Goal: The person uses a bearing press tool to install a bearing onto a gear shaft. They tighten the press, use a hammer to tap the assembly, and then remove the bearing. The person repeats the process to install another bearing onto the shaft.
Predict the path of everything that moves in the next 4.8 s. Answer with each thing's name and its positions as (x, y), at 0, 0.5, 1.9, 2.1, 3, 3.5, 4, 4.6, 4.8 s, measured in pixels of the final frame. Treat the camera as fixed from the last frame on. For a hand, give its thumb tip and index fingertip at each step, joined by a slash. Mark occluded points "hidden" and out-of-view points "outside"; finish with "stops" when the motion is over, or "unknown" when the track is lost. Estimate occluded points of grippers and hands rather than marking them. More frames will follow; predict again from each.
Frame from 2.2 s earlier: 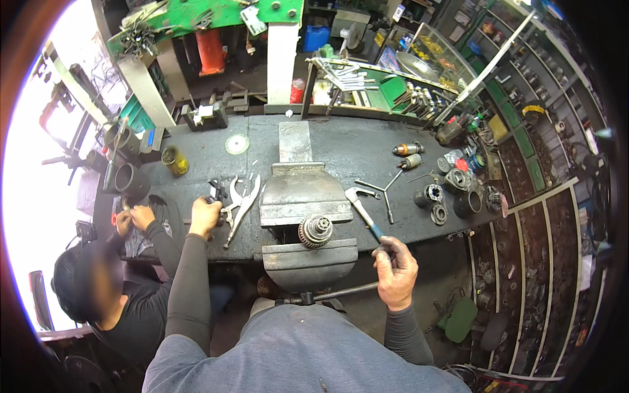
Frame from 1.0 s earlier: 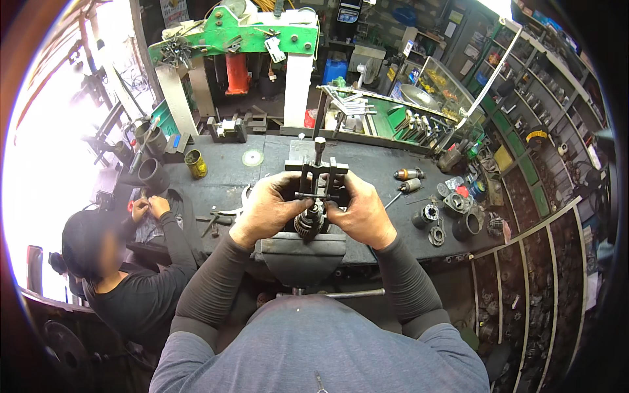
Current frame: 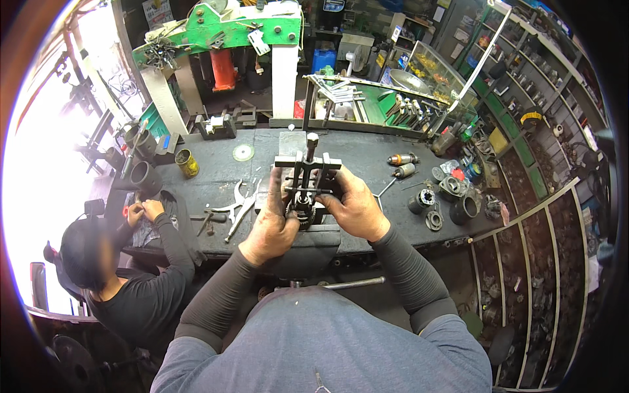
black two-jaw bearing puller: (307, 176) (305, 169) (313, 173) (312, 173) (314, 166) (312, 169) (316, 162) (316, 165) (317, 167)
left hand: (293, 215)/(273, 165) (292, 202)/(291, 179) (326, 196)/(300, 176) (328, 197)/(298, 176) (327, 185)/(295, 168) (327, 187)/(295, 171) (327, 184)/(300, 167) (327, 187)/(299, 172) (327, 190)/(303, 173)
right hand: (320, 198)/(316, 170) (314, 198)/(312, 167) (312, 149)/(318, 137) (310, 147)/(317, 130) (317, 133)/(311, 123) (312, 139)/(312, 126) (312, 133)/(316, 126) (320, 139)/(315, 129) (319, 140)/(316, 130)

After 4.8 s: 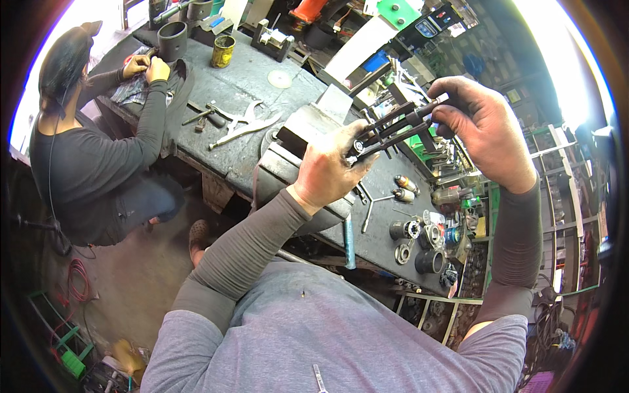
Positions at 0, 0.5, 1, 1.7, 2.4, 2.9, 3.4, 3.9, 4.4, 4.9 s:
black two-jaw bearing puller: (395, 128) (390, 132) (392, 134) (377, 140) (385, 146) (391, 146) (392, 143) (389, 139) (381, 143) (359, 123)
left hand: (374, 157)/(365, 125) (373, 156)/(363, 133) (371, 162)/(357, 144) (358, 169)/(353, 158) (362, 175)/(360, 156) (366, 174)/(363, 153) (364, 171)/(359, 154) (360, 173)/(357, 155) (355, 174)/(353, 156) (341, 167)/(339, 152)
right hand: (434, 105)/(433, 95) (425, 110)/(439, 101) (423, 107)/(437, 102) (413, 117)/(436, 115) (423, 130)/(434, 116) (419, 128)/(440, 126) (420, 122)/(446, 127) (418, 121)/(438, 111) (410, 129)/(431, 122) (409, 110)/(408, 99)

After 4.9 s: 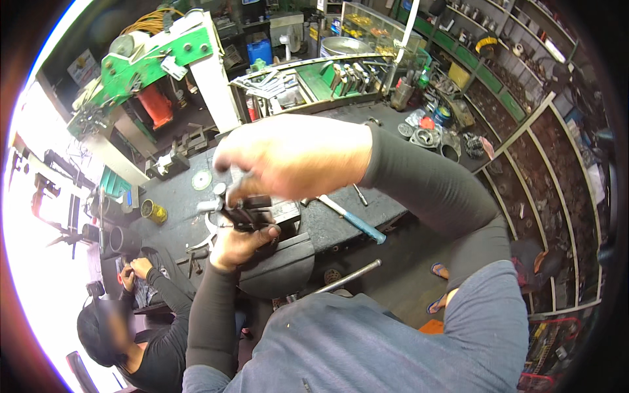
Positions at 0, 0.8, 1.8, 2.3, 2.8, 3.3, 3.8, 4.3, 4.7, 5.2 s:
black two-jaw bearing puller: (241, 210) (249, 211) (274, 194) (260, 198) (259, 198) (260, 201) (266, 196) (263, 203) (271, 195) (275, 194)
metal socket wrench: hidden (362, 163) (245, 172) (233, 174) (233, 174) (232, 188) (236, 172) (239, 183) (235, 169) (256, 172)
left hand: (275, 230)/(266, 218) (282, 222)/(280, 215) (297, 216)/(300, 209) (281, 214)/(291, 207) (286, 214)/(289, 214) (283, 213)/(289, 208) (289, 215)/(290, 210) (284, 212)/(291, 207) (295, 217)/(292, 210) (296, 214)/(289, 207)
right hand: (240, 182)/(236, 166) (357, 170)/(361, 166) (245, 181)/(248, 174) (226, 179)/(253, 170) (224, 191)/(243, 173) (218, 192)/(249, 179) (237, 184)/(242, 167) (236, 201)/(272, 189) (229, 183)/(243, 167) (268, 177)/(263, 151)

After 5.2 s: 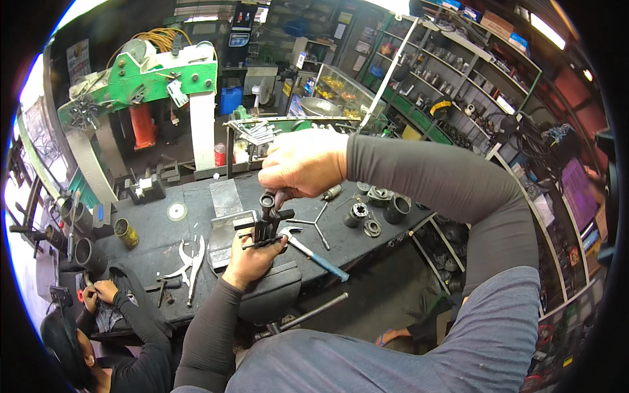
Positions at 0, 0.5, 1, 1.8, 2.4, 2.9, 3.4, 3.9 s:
black two-jaw bearing puller: (265, 226) (262, 231) (266, 232) (261, 228) (256, 233) (260, 230) (253, 234) (261, 228)
metal socket wrench: (269, 199) (263, 189) (269, 204) (257, 196) (261, 205) (263, 202) (264, 204) (262, 198)
left hand: (283, 244)/(277, 237) (283, 248)/(278, 243) (283, 245)/(278, 240) (282, 243)/(276, 240) (278, 247)/(274, 247) (279, 244)/(274, 242) (276, 247)/(275, 247) (246, 250)/(268, 225)
right hand: (279, 204)/(278, 184) (261, 189)/(277, 187) (271, 211)/(283, 194) (266, 205)/(272, 192) (262, 207)/(282, 199) (270, 208)/(273, 190) (271, 213)/(287, 201) (262, 201)/(270, 187)

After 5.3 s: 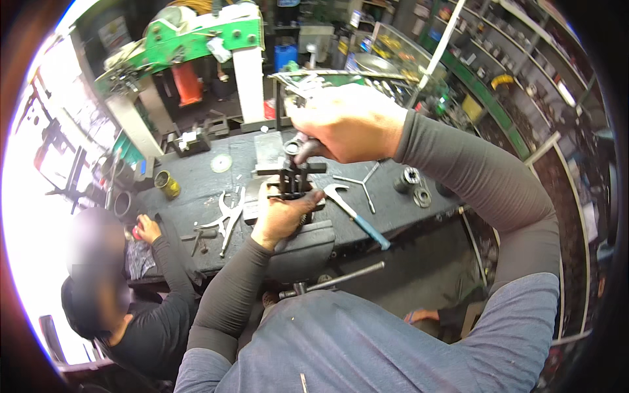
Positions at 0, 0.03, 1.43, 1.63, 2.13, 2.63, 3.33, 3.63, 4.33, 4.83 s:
black two-jaw bearing puller: (293, 178) (291, 180) (308, 172) (296, 170) (289, 169) (298, 167) (302, 176) (301, 175) (302, 182) (293, 185)
metal socket wrench: (295, 146) (294, 147) (309, 129) (307, 99) (346, 128) (338, 140) (325, 156) (312, 145) (300, 135) hidden
left hand: (325, 194)/(314, 192) (322, 195)/(311, 191) (291, 203)/(290, 190) (277, 194)/(277, 178) (255, 189)/(256, 169) (309, 193)/(314, 178) (331, 207)/(329, 184) (329, 203)/(328, 178) (323, 205)/(315, 188) (333, 197)/(325, 189)
right hand: (310, 148)/(312, 127) (307, 151)/(311, 128) (290, 143)/(328, 129) (287, 113)/(322, 103) (333, 129)/(347, 134) (309, 151)/(300, 132) (328, 183)/(295, 136) (338, 160)/(284, 121) (276, 121)/(241, 131) (289, 166)/(235, 166)

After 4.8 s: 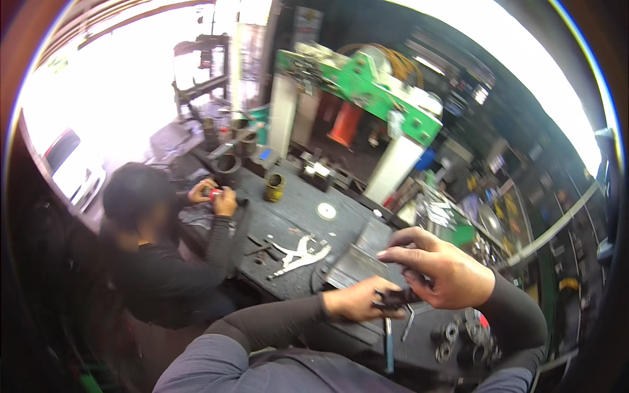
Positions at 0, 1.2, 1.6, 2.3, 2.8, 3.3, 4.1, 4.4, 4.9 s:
black two-jaw bearing puller: (395, 298) (400, 276) (394, 294) (411, 273) (401, 297) (395, 312) (400, 313) stops
left hand: (403, 318)/(400, 307) (375, 303)/(382, 289) (378, 299)/(378, 287) (386, 269)/(390, 258) (375, 290)/(388, 269) (349, 305)/(356, 292) (352, 305)/(351, 291) (357, 307)/(353, 292) (362, 310)/(363, 291)
right hand: (409, 287)/(379, 260) (365, 332)/(359, 311) (400, 311)/(410, 302) (432, 262)/(435, 256) (412, 295)/(410, 294) (398, 315)/(399, 316) (409, 318)/(410, 316) (406, 319)/(408, 317) (410, 328)/(425, 322)

